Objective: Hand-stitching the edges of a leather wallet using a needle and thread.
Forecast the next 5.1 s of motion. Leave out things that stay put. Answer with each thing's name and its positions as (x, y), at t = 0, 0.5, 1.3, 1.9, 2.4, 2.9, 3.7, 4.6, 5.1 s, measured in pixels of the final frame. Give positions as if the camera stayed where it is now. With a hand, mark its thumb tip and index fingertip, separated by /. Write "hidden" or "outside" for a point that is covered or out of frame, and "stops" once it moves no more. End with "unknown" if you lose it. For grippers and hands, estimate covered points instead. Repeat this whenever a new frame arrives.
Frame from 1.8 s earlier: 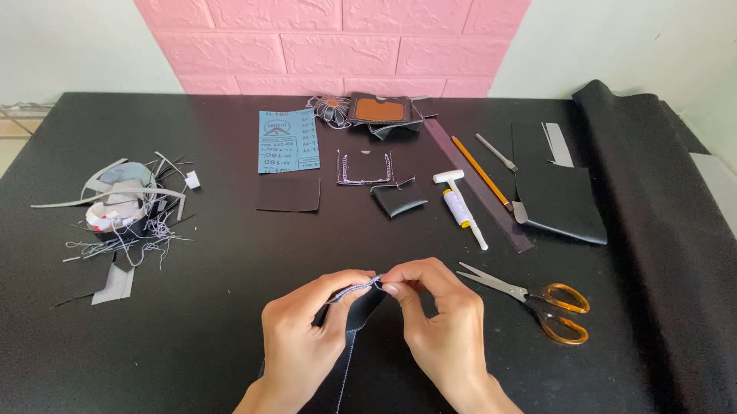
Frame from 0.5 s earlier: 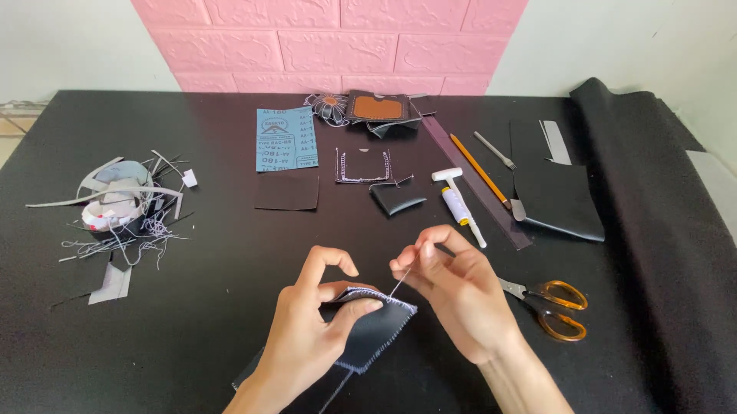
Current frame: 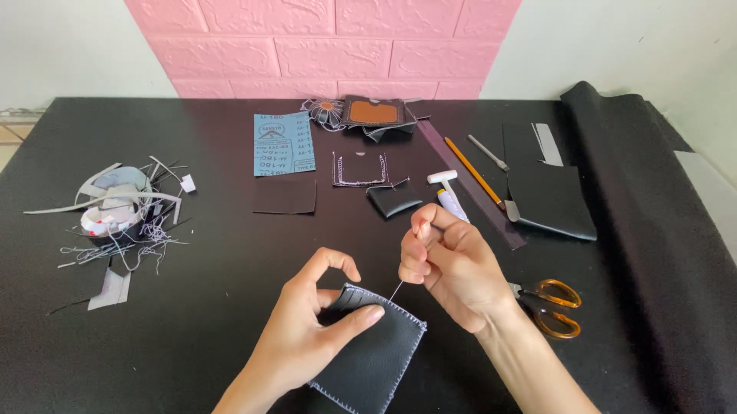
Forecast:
black stitched leather wallet: (346, 362) (330, 364) (307, 364) (297, 364) (296, 364) (284, 357) (278, 356) stops
orange-handled scissors: (526, 297) (526, 297) hidden hidden hidden (526, 334) (507, 302) stops
sewing needle: hidden (405, 306) (405, 306) (405, 306) (405, 306) (405, 306) (415, 307) (418, 274) (419, 255)
short piece of white thread: (396, 291) (389, 305) (389, 305) (389, 305) (389, 305) (389, 305) (397, 312) (396, 301) (395, 293)
left hand: (378, 309)/(352, 286) (370, 332)/(355, 292) (369, 389)/(365, 327) (369, 399)/(370, 330) (369, 401)/(368, 331) (343, 387)/(360, 357) (377, 308)/(388, 311) (378, 309)/(380, 315) (379, 284)/(386, 288)
right hand: (412, 233)/(417, 234) (475, 279)/(471, 270) unknown

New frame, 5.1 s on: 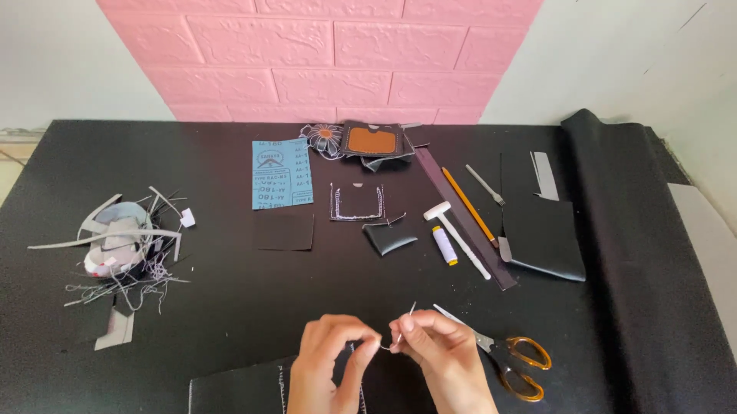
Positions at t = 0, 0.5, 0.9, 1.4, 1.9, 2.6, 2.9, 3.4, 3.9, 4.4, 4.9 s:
spool of white thread: (444, 245) (444, 245) (444, 245) (444, 245) (444, 245) (444, 245) (444, 245) (444, 245) (440, 240) (370, 320) (374, 329)
sewing needle: (411, 312) (393, 316) (387, 331) (388, 346) (433, 316) (429, 319) (419, 314) (387, 284) (390, 277) stops
short piece of white thread: (387, 346) (389, 359) (382, 348) (382, 375) (293, 329) (136, 280) hidden hidden hidden hidden hidden
left hand: (372, 340)/(379, 343) (384, 349)/(392, 353) (384, 356)/(394, 352) (382, 364)/(388, 366) (269, 330)/(275, 330) (95, 305)/(124, 286) (102, 313)/(95, 307) (228, 316)/(218, 299) (309, 334)/(308, 320) (367, 328)/(375, 307) (374, 346)/(376, 311)
right hand: (405, 322)/(394, 326) (387, 329)/(380, 343) (385, 339)/(379, 349) (390, 341)/(384, 356) (437, 322)/(432, 330) (432, 330)/(434, 327) (422, 331)/(421, 326) (399, 290)/(407, 290) (437, 256)/(445, 254) (395, 337)/(393, 309) (386, 320)/(386, 322)

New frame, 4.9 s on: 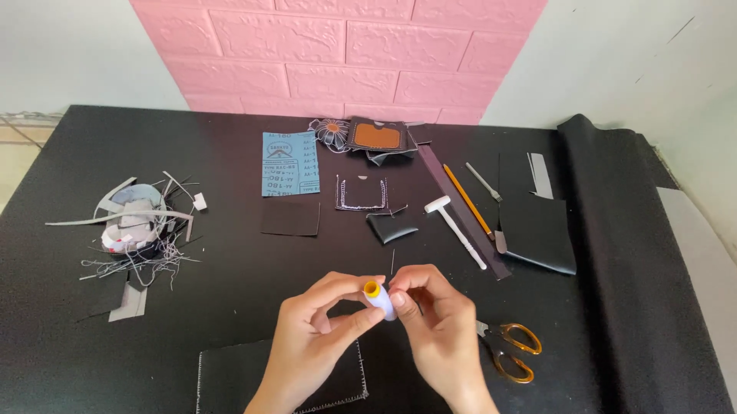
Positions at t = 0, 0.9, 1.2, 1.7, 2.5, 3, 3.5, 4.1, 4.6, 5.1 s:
spool of white thread: (380, 300) (354, 298) (381, 309) (391, 325) stops
sewing needle: (393, 262) (393, 262) (393, 262) (393, 262) (380, 259) (372, 256) (381, 277) (385, 284) stops
left hand: (380, 313)/(383, 283) (366, 304)/(369, 296) (385, 316)/(390, 300) (364, 249)/(384, 259) (370, 245)/(374, 257) (371, 261)/(373, 269) (378, 283)/(382, 290) (377, 290)/(386, 291) stops
right hand: (391, 292)/(391, 294) (446, 300)/(440, 307) (462, 293)/(468, 282) (466, 299)/(469, 301) (442, 296)/(442, 297) (406, 277)/(399, 269) (396, 282)/(390, 290) (389, 298)/(391, 288) (391, 297)/(393, 290) (392, 298)/(393, 294)

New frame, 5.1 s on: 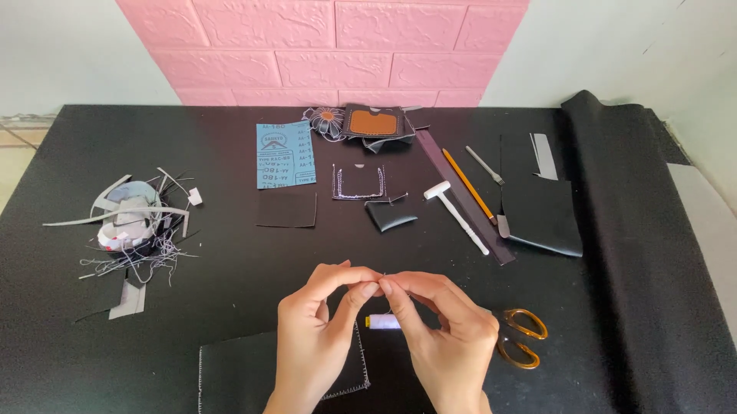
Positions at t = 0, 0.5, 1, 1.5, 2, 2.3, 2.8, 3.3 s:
spool of white thread: (387, 322) (387, 322) (387, 322) (387, 322) (387, 322) (387, 322) (387, 322) (387, 364)
sewing needle: (381, 276) (380, 279) (384, 282) (384, 278) (378, 288) (371, 299) (182, 281) (11, 281)
left hand: (371, 283)/(381, 284) (367, 284)/(378, 289) (348, 286)/(373, 282) (344, 282)/(368, 286) (307, 287)/(360, 289) (307, 283)/(352, 296) (126, 255)/(160, 277) outside
right hand: (387, 287)/(388, 283) (385, 288)/(388, 283) (404, 282)/(399, 276) (434, 365)/(433, 369) (396, 355)/(392, 360) (394, 337)/(392, 344) (388, 319)/(387, 325) (374, 327)/(371, 332)

